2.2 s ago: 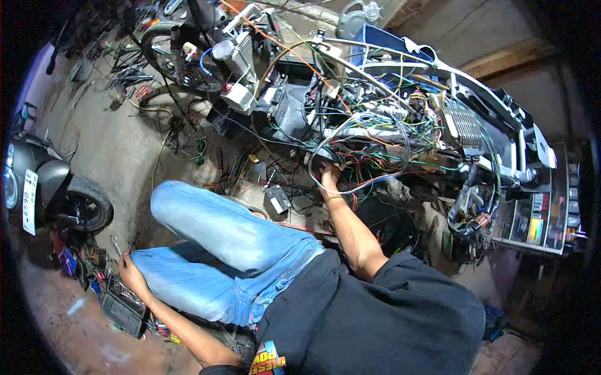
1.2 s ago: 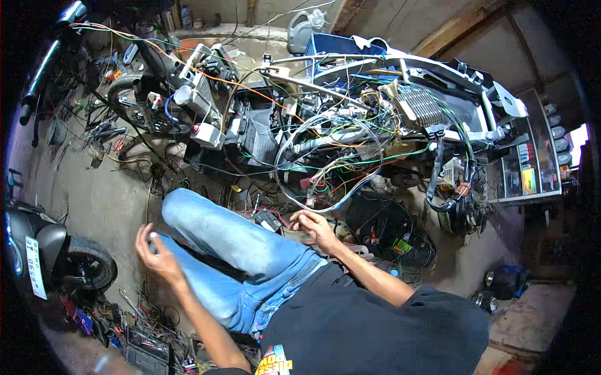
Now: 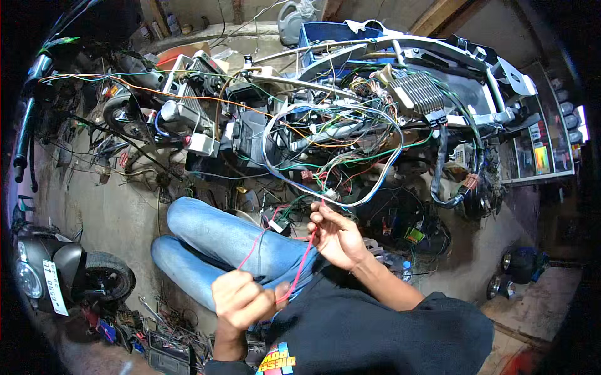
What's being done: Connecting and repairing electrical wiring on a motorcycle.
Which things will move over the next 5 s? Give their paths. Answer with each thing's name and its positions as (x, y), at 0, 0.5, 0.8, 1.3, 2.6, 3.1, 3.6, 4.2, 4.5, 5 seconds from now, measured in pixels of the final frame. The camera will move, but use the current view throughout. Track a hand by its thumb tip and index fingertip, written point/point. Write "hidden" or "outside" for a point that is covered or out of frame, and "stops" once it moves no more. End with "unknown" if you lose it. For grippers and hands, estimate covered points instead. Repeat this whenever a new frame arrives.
long red wire: (293, 285) (242, 277) (242, 250) (283, 327) (309, 279) (320, 250) (325, 259) (253, 292) (264, 279) (273, 272)
loop of white and blue wires: (333, 155) (350, 152) (357, 148) (340, 157) (317, 149) stops
left hand: (284, 285)/(266, 300) (221, 272)/(213, 288) (212, 259)/(206, 267) outside/(285, 368) (275, 262)/(275, 252) (308, 219)/(303, 225) (318, 207)/(317, 212) (227, 235)/(238, 239) (213, 256)/(220, 252) (230, 252)/(237, 252)
right hand: (329, 209)/(316, 207) (383, 194)/(372, 185) (388, 188)/(380, 180) (351, 206)/(343, 218) (329, 212)/(322, 199) (370, 243)/(361, 246) (372, 234)/(372, 235) (370, 213)/(368, 205) (269, 223)/(262, 225) (254, 192)/(243, 194)

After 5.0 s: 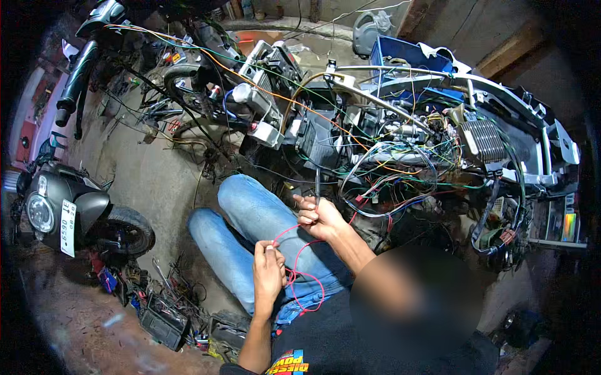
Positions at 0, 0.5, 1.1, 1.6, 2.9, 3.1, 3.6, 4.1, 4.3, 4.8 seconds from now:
long red wire: (299, 272) (292, 247) (294, 238) (299, 242) (304, 243) stops
loop of white and blue wires: (388, 178) (388, 178) (388, 178) (388, 178) (398, 179) (399, 178) (402, 179) (391, 184) (388, 184) (385, 185)
black pen-shaped test probe: (317, 186) hidden hidden (289, 174) (285, 215) (285, 216) (285, 219) stops
left hand: (271, 246)/(278, 248) (256, 237)/(267, 229) (227, 240)/(234, 235) (265, 220)/(273, 213) (271, 208)/(289, 214) (271, 209)/(288, 214) (271, 213)/(288, 218) stops
right hand: (308, 193)/(296, 193) (316, 127)/(317, 133) (309, 126)/(313, 130) (300, 179)/(295, 188) (436, 166)/(429, 165) (439, 158)/(427, 157) (437, 152)/(419, 160) (432, 161)/(422, 166) (431, 176)/(419, 187) (437, 211)/(420, 202)

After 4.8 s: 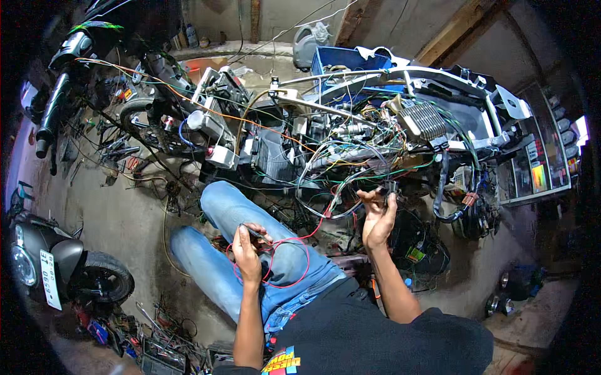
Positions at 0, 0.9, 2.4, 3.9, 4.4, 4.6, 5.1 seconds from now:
long red wire: (278, 253) (255, 281) (192, 285) (238, 274) (239, 271) (237, 273) (250, 269)
loop of white and blue wires: (342, 180) (342, 180) (337, 195) (329, 189) (332, 193) (330, 194) (329, 190)
black pen-shaped test probe: (255, 234) (111, 345) (219, 296) (301, 271) (298, 269) (305, 259) (307, 231)
red connector with wire bundle: (335, 189) (335, 189) (335, 189) (320, 205) (329, 212) (333, 214) (339, 215)
left hand: (239, 229)/(257, 232) (101, 348)/(111, 337) (204, 293)/(228, 309) (309, 273)/(313, 260) (303, 273)/(306, 263) (308, 265)/(309, 259) (326, 228)/(323, 220)
right hand: (395, 195)/(377, 190) (345, 179)/(345, 162) (340, 237)/(338, 241) (327, 212)/(331, 201) (335, 214)/(338, 203) (338, 217)/(339, 207) (343, 221)/(341, 210)

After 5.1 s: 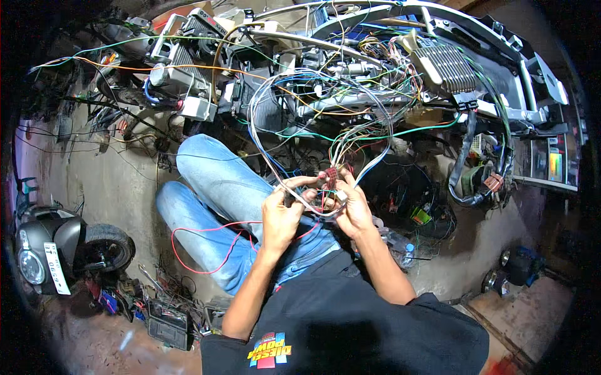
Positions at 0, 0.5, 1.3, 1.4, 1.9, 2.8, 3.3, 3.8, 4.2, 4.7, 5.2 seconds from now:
long red wire: (222, 242) (224, 239) (217, 247) (217, 244) (216, 240) (208, 237) (180, 253) (178, 251) (175, 234) (171, 250) (222, 272)
loop of white and blue wires: (320, 142) (319, 151) (324, 157) (326, 154) (333, 156) (319, 153) (298, 174) (299, 178) (290, 182) (301, 175) (311, 157)
black pen-shaped test probe: (289, 195) (278, 209) (252, 205) (256, 197) (285, 182) (258, 198) (250, 272) (230, 265) (217, 263) (253, 264) hidden
red connector with wire bundle: (331, 176) (327, 177) (337, 180) (339, 179) (349, 163) (337, 163) (326, 165) (317, 162) (304, 140) hidden hidden
small black switch with green wire: hidden hidden hidden hidden hidden (288, 174) (287, 187) (285, 208) (285, 208) (288, 194) (264, 123)
left hand: (313, 192)/(310, 181) (302, 196)/(306, 197) (275, 190)/(279, 182) (281, 183)/(286, 175) (305, 183)/(313, 184) (272, 188)/(277, 178) (236, 239)/(254, 228) (260, 249)/(265, 218) (238, 239)/(237, 215) (265, 241)/(260, 229) (192, 230)/(211, 226)
right hand: (337, 181)/(336, 166) (338, 182)/(331, 173) (323, 203)/(324, 185) (325, 203)/(326, 187) (336, 183)/(332, 165) (335, 172)/(340, 162) (320, 171)/(329, 162) (312, 178)/(354, 151) (329, 195)/(339, 175) (300, 198)/(305, 182) (274, 134)/(272, 116)

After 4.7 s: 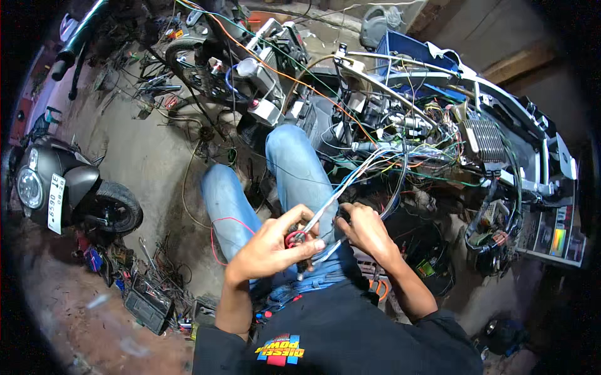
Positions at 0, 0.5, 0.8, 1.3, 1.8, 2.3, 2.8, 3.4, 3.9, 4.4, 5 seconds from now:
long red wire: (224, 230) (253, 267) (246, 259) (238, 259) (238, 257) (238, 253) (235, 260) (239, 262) (243, 256) stops
loop of white and blue wires: (357, 199) (340, 191) (320, 185) (311, 164) (311, 180) stops
small black switch with green wire: (342, 212) (326, 146) (308, 126) (303, 120) (311, 121) hidden hidden hidden hidden hidden hidden
left hand: (322, 244)/(317, 234) (237, 220)/(254, 222) (213, 234)/(232, 237) (206, 230)/(224, 233) (206, 230)/(223, 234) (206, 232)/(223, 234) (207, 234)/(223, 234) (215, 238)/(231, 239) (223, 237)/(239, 237) stops
right hand: (341, 220)/(348, 208) (327, 159)/(329, 143) (317, 132)/(313, 118) (317, 122)/(311, 114) (324, 127)/(315, 116) (344, 189)/(342, 184) (321, 134)/(333, 140) (322, 124)/(334, 128) (338, 116)/(328, 117) (342, 111)/(331, 110) (331, 118)/(328, 120)

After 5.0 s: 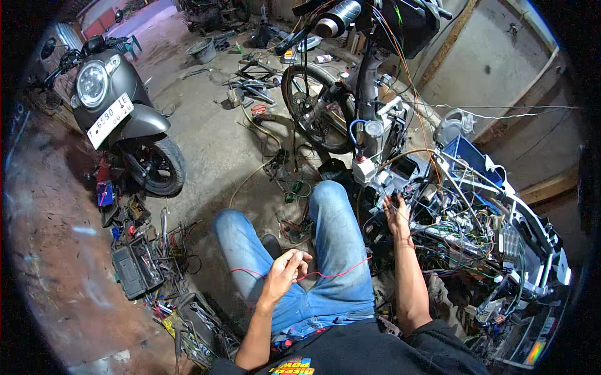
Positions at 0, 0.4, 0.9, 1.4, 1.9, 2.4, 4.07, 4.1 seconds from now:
long red wire: (306, 276) (317, 271) (329, 271) (320, 270) (316, 271) (324, 275) (328, 256) (328, 256)
left hand: (300, 253)/(309, 260) (301, 254)/(310, 260) (319, 262)/(327, 269) (304, 258)/(313, 264) (309, 256)/(319, 262) (315, 252)/(326, 258) (288, 251)/(295, 244) (289, 251)/(296, 244)
right hand: (401, 195)/(396, 195) (394, 198)/(396, 201) (388, 191)/(397, 193) (383, 184)/(390, 184) (379, 184)/(389, 182) (377, 181)/(392, 182) (396, 184)/(396, 187) (397, 185)/(396, 187)

